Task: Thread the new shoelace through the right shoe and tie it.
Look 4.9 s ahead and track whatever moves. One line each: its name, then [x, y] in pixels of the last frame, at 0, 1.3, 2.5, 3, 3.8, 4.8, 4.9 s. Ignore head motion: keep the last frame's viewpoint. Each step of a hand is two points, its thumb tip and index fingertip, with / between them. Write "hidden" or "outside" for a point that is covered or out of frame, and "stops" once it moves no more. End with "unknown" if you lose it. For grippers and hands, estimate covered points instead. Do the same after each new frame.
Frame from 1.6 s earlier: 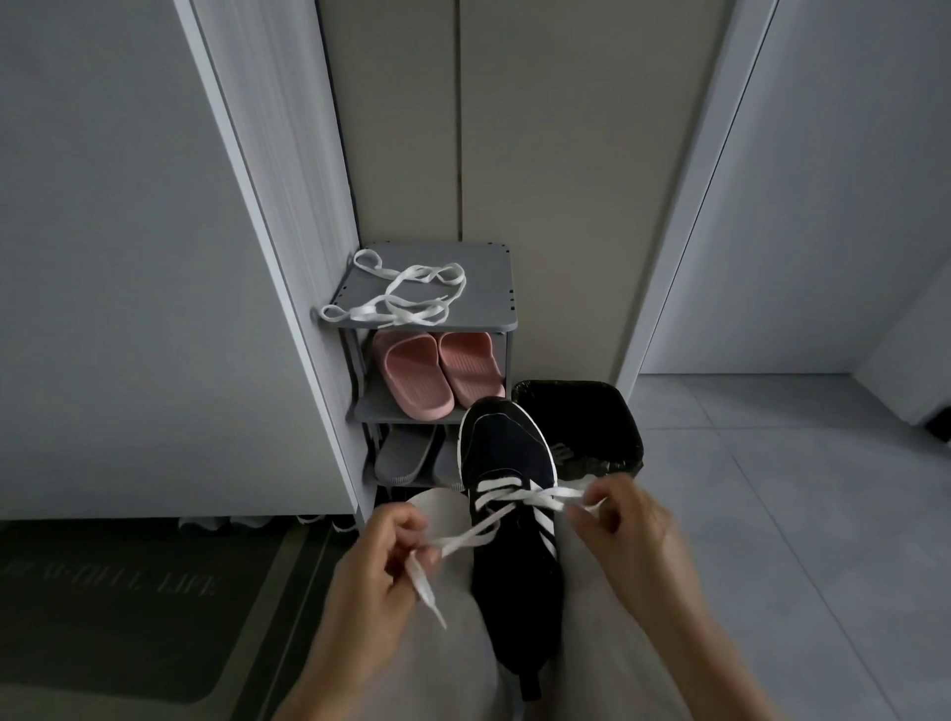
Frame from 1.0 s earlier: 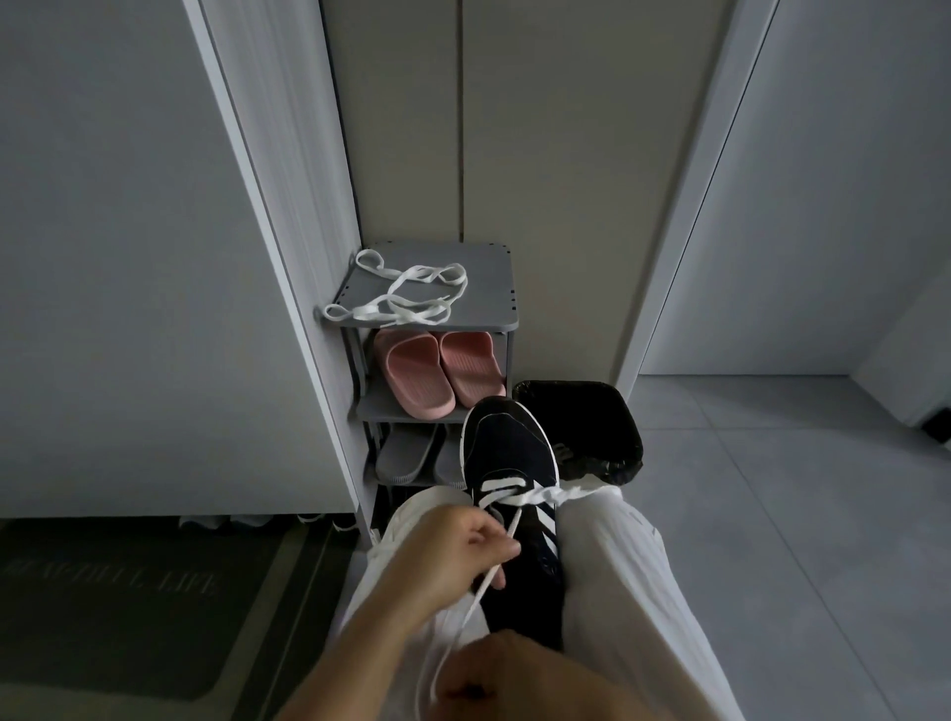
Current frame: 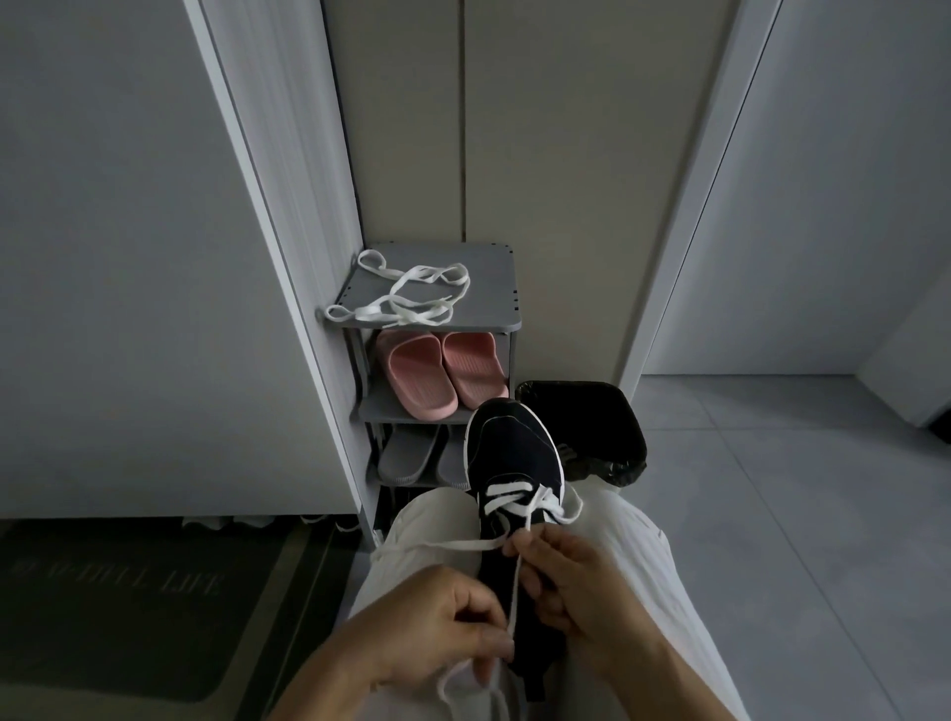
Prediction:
white shoelace: [520, 535] [519, 542] [519, 559] [521, 558] [506, 565] [496, 549] [499, 553]
left hand: [522, 629]/[520, 652] [512, 603]/[511, 625] [495, 528]/[495, 541] [506, 541]/[501, 551] [496, 564]/[501, 548] [498, 569]/[502, 560] [495, 570]/[495, 563]
right hand: [514, 539]/[503, 560] [504, 545]/[519, 589] [515, 639]/[503, 648] [510, 613]/[497, 626] [518, 527]/[503, 545] [497, 567]/[481, 588] [504, 546]/[493, 575]

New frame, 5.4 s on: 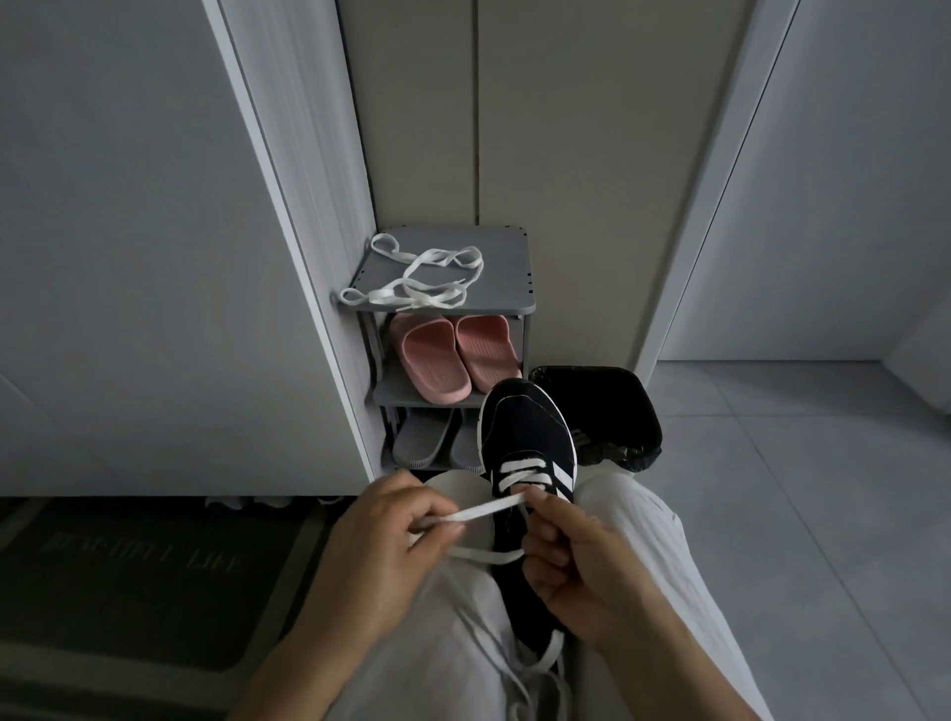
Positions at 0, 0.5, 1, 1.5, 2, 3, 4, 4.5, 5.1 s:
white shoelace: [495, 513] [462, 507] [432, 508] [447, 531] [461, 496] [480, 503] [504, 506] [502, 509] [490, 500]
left hand: [465, 512]/[459, 523] [382, 512]/[381, 511] [437, 498]/[399, 526] [442, 489]/[440, 494] [338, 404]/[341, 413] [346, 470]/[351, 489] [496, 535]/[503, 494] [493, 518]/[494, 521] [481, 500]/[488, 500]
right hand: [520, 495]/[514, 497] [472, 498]/[451, 476] [435, 449]/[419, 424] [440, 369]/[412, 396] [453, 507]/[441, 523] [554, 499]/[548, 525] [502, 520]/[507, 550] [507, 509]/[512, 528] [497, 505]/[495, 515]

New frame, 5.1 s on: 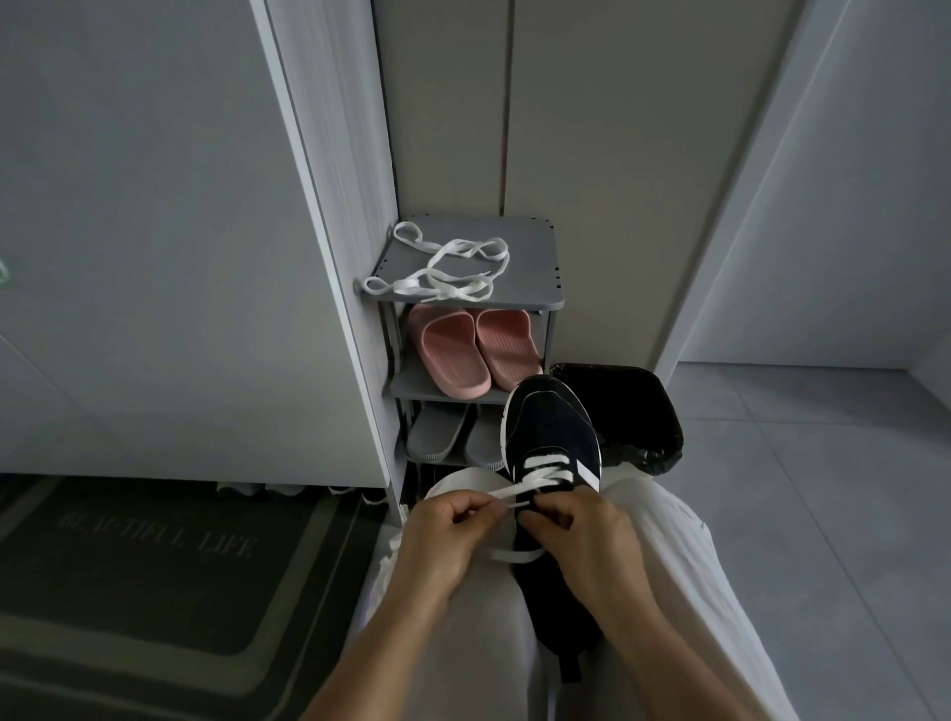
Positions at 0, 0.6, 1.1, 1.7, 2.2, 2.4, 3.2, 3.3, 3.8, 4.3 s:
white shoelace: [516, 502] [524, 505] [528, 503] [540, 499] [547, 508] stops
left hand: [506, 502]/[514, 503] [513, 503]/[519, 512] [521, 504]/[531, 513] [536, 501]/[535, 510] [500, 508]/[502, 525] [496, 501]/[499, 518] [496, 515]/[501, 534] [491, 515]/[498, 532] [501, 500]/[503, 480] [471, 483]/[473, 487]
right hand: [522, 508]/[521, 519] [532, 518]/[530, 508] [546, 510]/[539, 503] [557, 504]/[551, 514] [687, 503]/[686, 484] [565, 500]/[574, 496] [577, 501]/[584, 501] [609, 499]/[616, 511] [579, 495]/[582, 498] [649, 521]/[642, 491]

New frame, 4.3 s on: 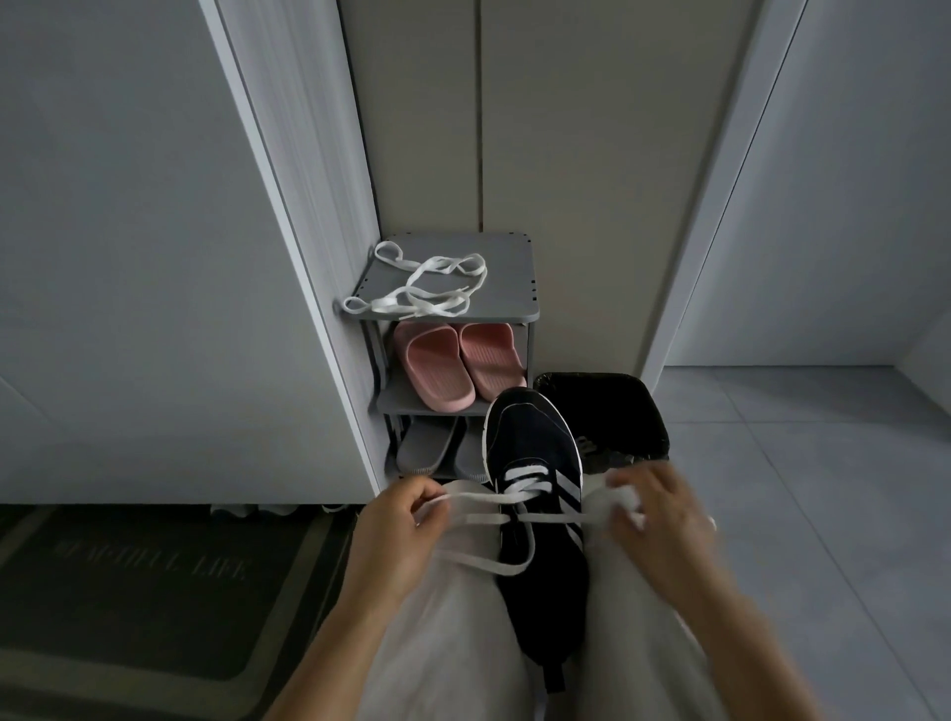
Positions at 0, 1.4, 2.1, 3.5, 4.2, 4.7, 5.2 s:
left hand: [449, 494]/[451, 499] [495, 512]/[500, 504] [483, 517]/[501, 507] [519, 526]/[517, 565] [519, 544]/[505, 572] [494, 551]/[480, 556] [592, 518]/[611, 528]
right hand: [626, 525]/[618, 495] [627, 502]/[628, 503] [625, 499]/[637, 522] [503, 609]/[501, 650] [509, 549]/[511, 569] [583, 522]/[601, 549] [631, 538]/[619, 571]

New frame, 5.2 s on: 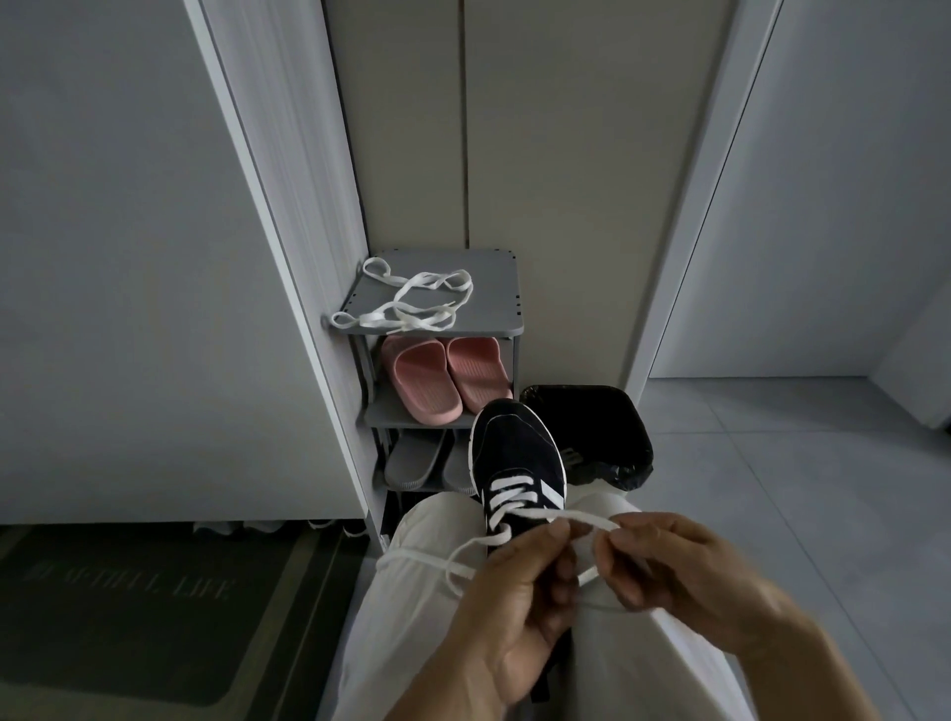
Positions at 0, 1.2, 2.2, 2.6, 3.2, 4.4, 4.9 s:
white shoelace: [523, 519] [536, 534] [532, 518] [530, 511] [528, 508] [526, 515] [521, 521]
left hand: [574, 524]/[592, 535] [513, 538]/[530, 537] [526, 548]/[542, 551] [527, 544]/[530, 505] [523, 535]/[553, 508] [512, 542]/[503, 516] [426, 548]/[418, 557]
right hand: [610, 543]/[599, 575] [669, 430]/[674, 468] [544, 550]/[544, 550] [558, 528]/[563, 530] [557, 508]/[557, 517] [589, 533]/[587, 514] [611, 493]/[608, 486]

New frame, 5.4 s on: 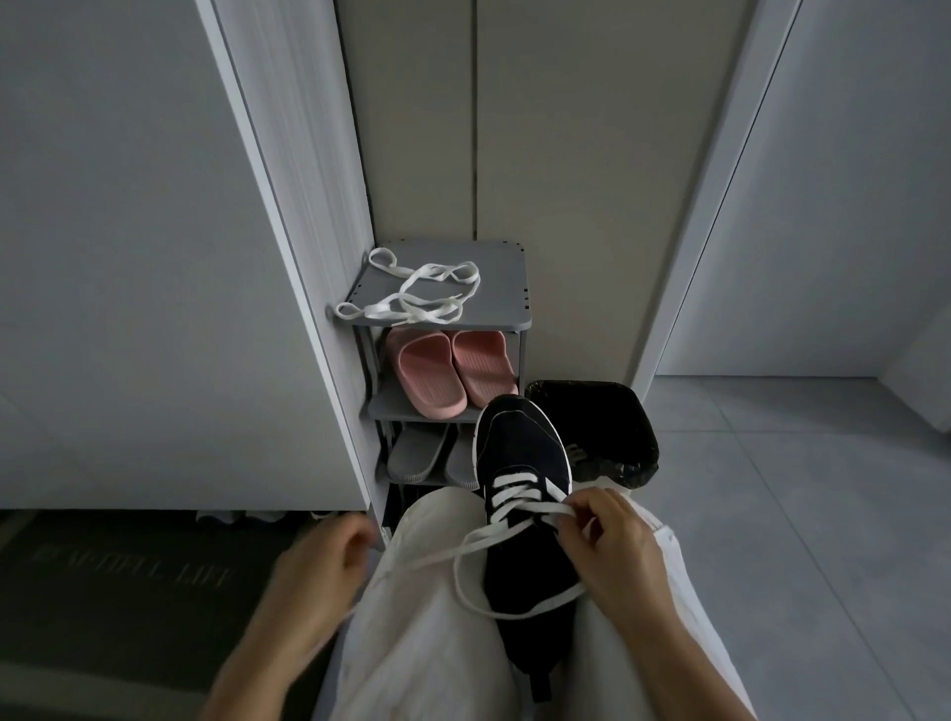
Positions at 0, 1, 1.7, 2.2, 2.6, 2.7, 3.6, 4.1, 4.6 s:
left hand: [386, 546]/[396, 532] [491, 537]/[477, 562] [500, 537]/[489, 547] [482, 552]/[484, 552] [479, 550]/[485, 565] [484, 556]/[491, 566] [515, 517]/[524, 567] unknown
right hand: [561, 511]/[560, 514] [551, 515]/[547, 518] [537, 542]/[560, 554] [497, 557]/[494, 583] [483, 576]/[484, 595] [496, 563]/[503, 584] [440, 602]/[435, 621] [453, 589]/[434, 617] [552, 497]/[517, 528]

